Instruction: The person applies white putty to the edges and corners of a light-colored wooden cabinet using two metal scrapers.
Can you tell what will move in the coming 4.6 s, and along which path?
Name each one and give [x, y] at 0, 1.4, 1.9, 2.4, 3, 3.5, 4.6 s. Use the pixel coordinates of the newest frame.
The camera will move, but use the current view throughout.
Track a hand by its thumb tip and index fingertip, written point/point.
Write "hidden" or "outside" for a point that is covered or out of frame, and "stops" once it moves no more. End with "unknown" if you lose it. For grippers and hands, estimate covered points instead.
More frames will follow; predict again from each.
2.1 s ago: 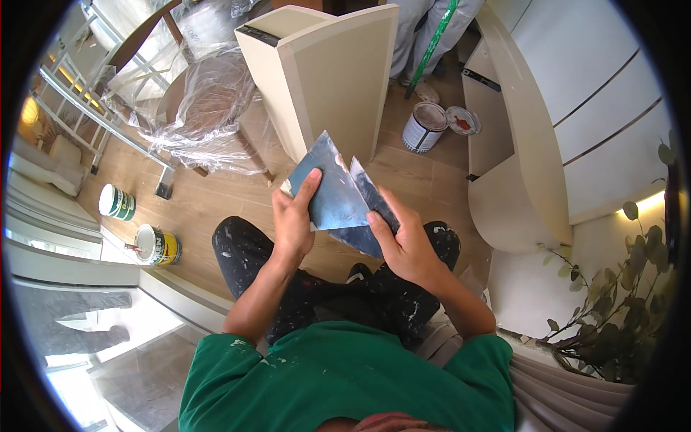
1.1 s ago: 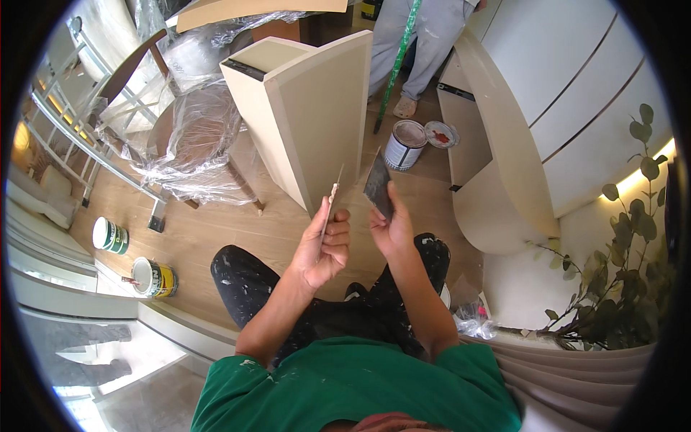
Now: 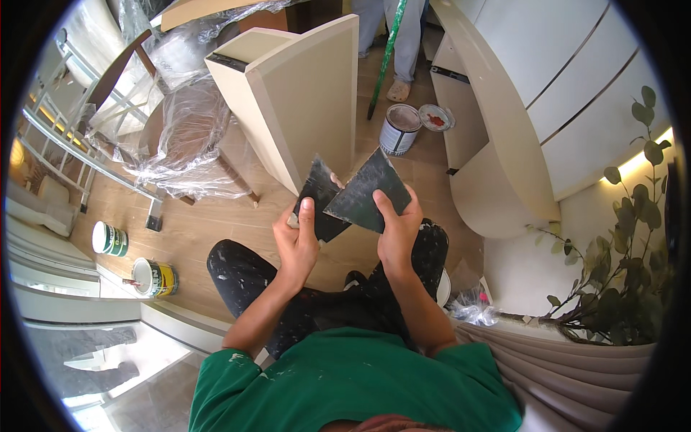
metal putty scraper: [321, 198] [276, 213] [285, 214] [217, 186] stops
metal putty scraper: [369, 195] [355, 205] [330, 198] [325, 190] [323, 187] [319, 173] [322, 179]
left hand: [307, 199]/[318, 209] [266, 221]/[266, 219] [282, 228]/[283, 211] [209, 185]/[211, 187] stops
right hand: [379, 193]/[389, 181] [369, 197]/[358, 196] [340, 192]/[334, 196] [322, 195]/[322, 189] [317, 191]/[319, 186] [315, 176]/[316, 173] [316, 181]/[319, 177]

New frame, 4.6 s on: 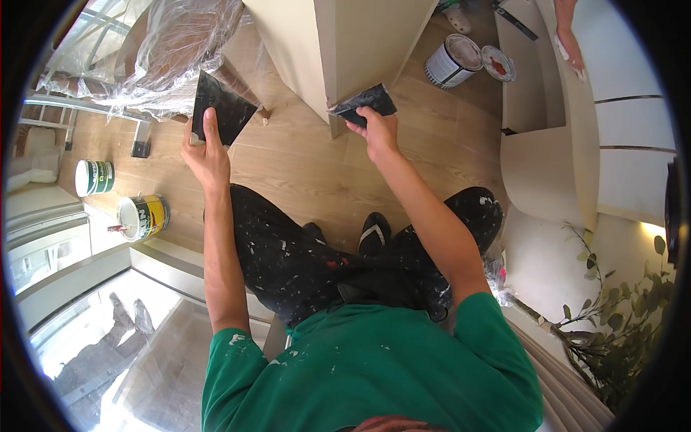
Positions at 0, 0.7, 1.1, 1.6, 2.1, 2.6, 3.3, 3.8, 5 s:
metal putty scraper: [365, 105] [364, 96] [366, 94] [366, 113] [365, 109] [360, 116] stops
right hand: [357, 107]/[360, 100] [355, 96]/[356, 92] [359, 96]/[360, 91] [361, 117]/[363, 111] [357, 114]/[360, 105] [352, 120]/[354, 114] [356, 118]/[359, 115] [360, 123]/[362, 118] [354, 121]/[356, 119]

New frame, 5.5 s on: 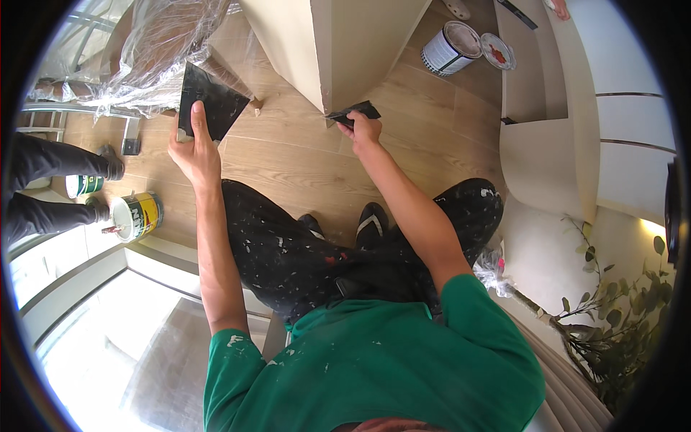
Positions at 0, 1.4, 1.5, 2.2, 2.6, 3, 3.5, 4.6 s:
metal putty scraper: [211, 103] [213, 101] [214, 100] [316, 150] [264, 112] [192, 113] [186, 116] [204, 108]
metal putty scraper: [355, 113] [357, 112] [355, 112] [418, 119] [363, 143] [322, 141] [313, 128] [335, 136]
left hand: [199, 102]/[201, 104] [201, 101]/[203, 103] [201, 101]/[203, 103] [286, 134]/[301, 128] [231, 106]/[247, 94] [176, 119]/[184, 115] [174, 120]/[182, 116] [186, 115]/[193, 112]
right hand: [348, 112]/[350, 110] [352, 107]/[354, 105] [349, 108]/[351, 105] [425, 134]/[418, 122] [365, 149]/[364, 156] [328, 137]/[330, 130] [320, 123]/[326, 107] [340, 139]/[337, 131]

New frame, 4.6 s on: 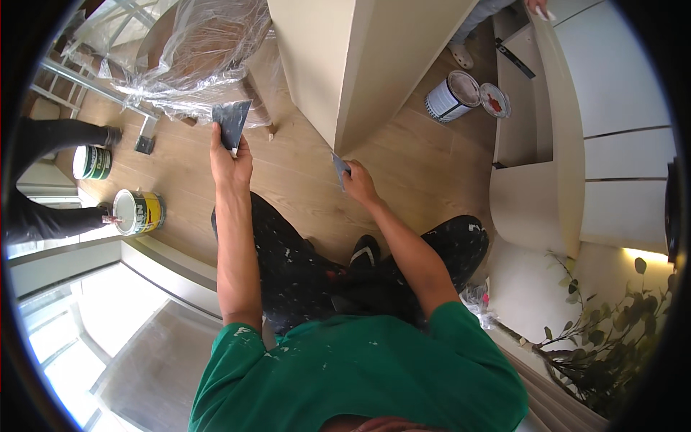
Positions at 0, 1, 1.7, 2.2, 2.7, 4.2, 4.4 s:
metal putty scraper: [230, 122] [233, 122] [349, 213] [335, 184] [321, 174] [221, 128] [224, 127]
metal putty scraper: [340, 170] [347, 141] [411, 183] [370, 223] [362, 223] [321, 181] [322, 181]
left hand: [213, 125]/[220, 124] [215, 123]/[222, 122] [336, 190]/[350, 189] [318, 228]/[322, 195] [297, 187]/[328, 174] [217, 124]/[205, 131] [220, 123]/[209, 131]
right hand: [345, 172]/[343, 164] [355, 143]/[355, 139] [420, 209]/[396, 197] [392, 206]/[374, 199] [383, 205]/[370, 198] [330, 179]/[333, 176] [329, 179]/[331, 175]

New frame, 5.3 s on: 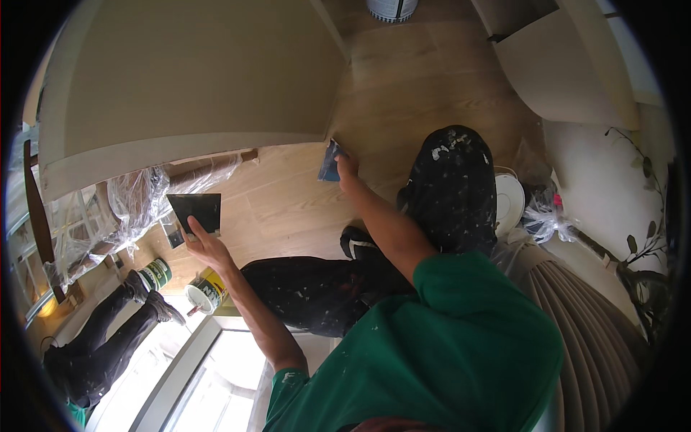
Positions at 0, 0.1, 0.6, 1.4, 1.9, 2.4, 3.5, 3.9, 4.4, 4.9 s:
metal putty scraper: [330, 162] [329, 162] [324, 161] [322, 154] [326, 161] [317, 159] [318, 160] [311, 156] [304, 164] [319, 165]
right hand: [335, 159]/[336, 149] [335, 157]/[335, 148] [327, 156]/[325, 149] [321, 158]/[324, 144] [330, 160]/[330, 145] [320, 159]/[316, 141] [319, 156]/[319, 144] [309, 164]/[308, 145] [305, 174]/[308, 149] [322, 166]/[320, 152]

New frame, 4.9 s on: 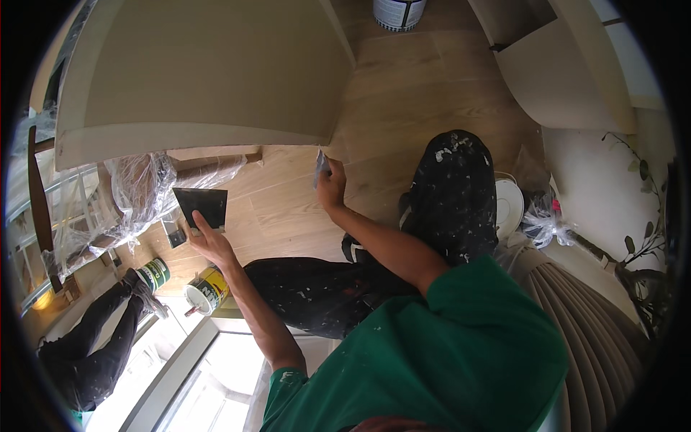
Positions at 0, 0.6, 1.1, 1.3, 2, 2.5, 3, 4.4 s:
metal putty scraper: [203, 206] [202, 206] [203, 209] [204, 206] [229, 216] [332, 254] [250, 270] [190, 214]
metal putty scraper: [321, 167] [311, 158] [308, 169] [323, 167] [323, 184] [347, 201] [343, 273] [313, 170]
left hand: [194, 212]/[188, 214] [194, 213]/[185, 213] [194, 214]/[191, 216] [195, 212]/[188, 214] [203, 222]/[217, 206] [301, 246]/[317, 226] [271, 321]/[244, 279] [171, 231]/[179, 220]
right hand: [323, 169]/[322, 155] [312, 169]/[309, 149] [309, 182]/[309, 157] [323, 176]/[324, 154] [339, 194]/[317, 172] [381, 230]/[344, 238] [351, 221]/[320, 230] [317, 160]/[313, 152]

